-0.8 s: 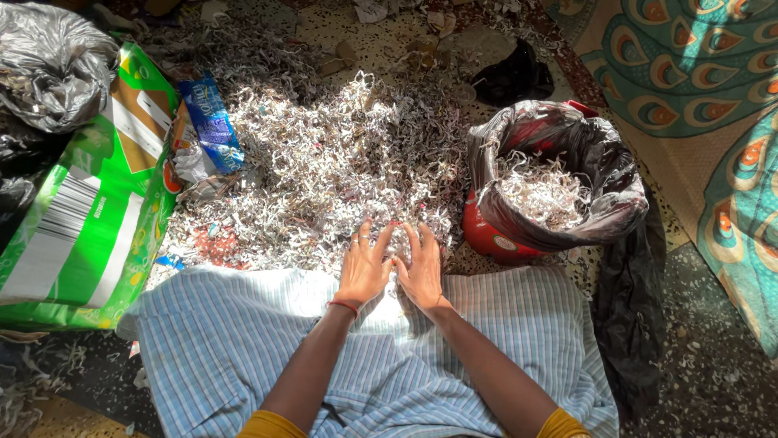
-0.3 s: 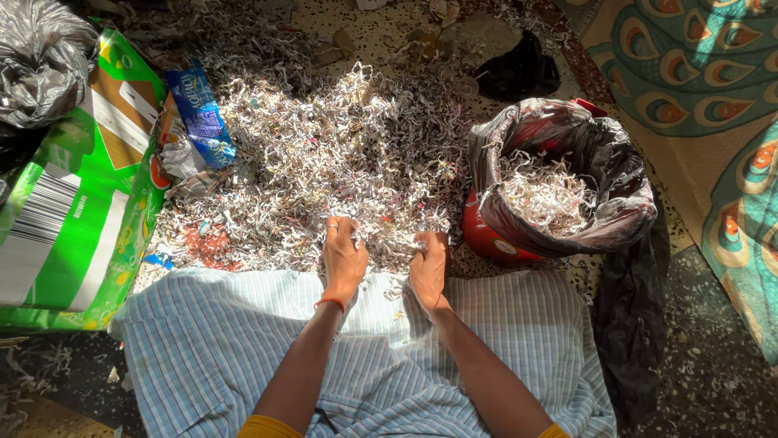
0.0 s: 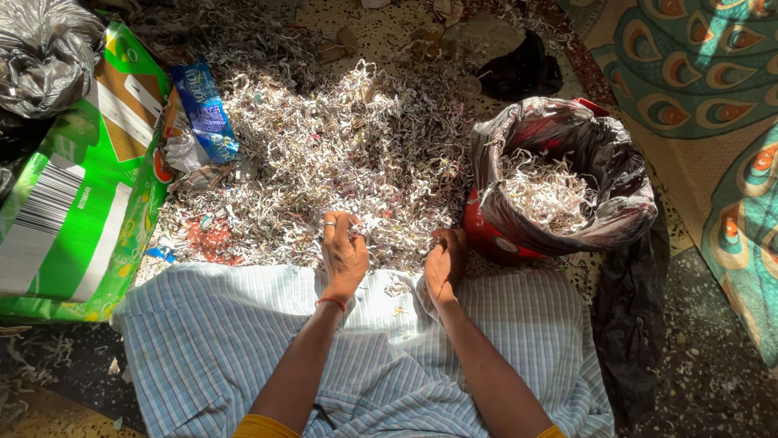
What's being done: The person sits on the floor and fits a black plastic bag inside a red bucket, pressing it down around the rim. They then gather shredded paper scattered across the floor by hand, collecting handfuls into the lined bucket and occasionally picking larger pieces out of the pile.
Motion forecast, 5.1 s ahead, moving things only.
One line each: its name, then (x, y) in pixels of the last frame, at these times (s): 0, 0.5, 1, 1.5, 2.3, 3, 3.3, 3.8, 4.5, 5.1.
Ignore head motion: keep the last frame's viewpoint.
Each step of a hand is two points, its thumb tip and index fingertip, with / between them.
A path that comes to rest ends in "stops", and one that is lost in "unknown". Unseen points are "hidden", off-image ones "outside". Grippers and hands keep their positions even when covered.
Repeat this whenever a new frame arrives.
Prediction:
handful of shredded paper: (394, 238) (398, 236) (393, 235) (391, 195) (622, 81) (519, 183) (522, 217) (521, 229) hidden hidden
left hand: (351, 235)/(355, 224) (380, 259)/(386, 239) (382, 265)/(385, 248) (370, 202)/(372, 183) (586, 99)/(591, 80) (510, 233)/(505, 209) (497, 246)/(498, 220) (507, 239)/(496, 220) (510, 183)/(513, 167) (449, 131)/(444, 98)
right hand: (439, 238)/(432, 232) (415, 249)/(419, 236) (407, 257)/(409, 236) (414, 207)/(410, 185) (636, 99)/(650, 75) (518, 220)/(512, 195) (519, 226)/(517, 215) (515, 231)/(518, 221) (534, 199)/(528, 176) (452, 148)/(456, 101)

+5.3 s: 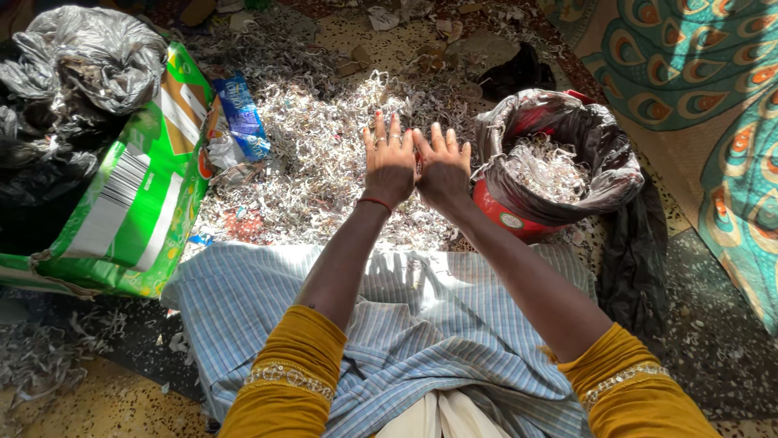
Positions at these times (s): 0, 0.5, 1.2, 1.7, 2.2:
clump of shredded paper: hidden (369, 210) (382, 211) (409, 221) (414, 226)
left hand: (416, 150)/(407, 124) (359, 225)/(348, 217) (387, 222)/(364, 209) (400, 240)/(391, 213) (407, 257)/(407, 213)
right hand: (410, 165)/(416, 126) (378, 235)/(378, 202) (404, 235)/(392, 218) (426, 224)/(430, 211) (425, 246)/(426, 228)

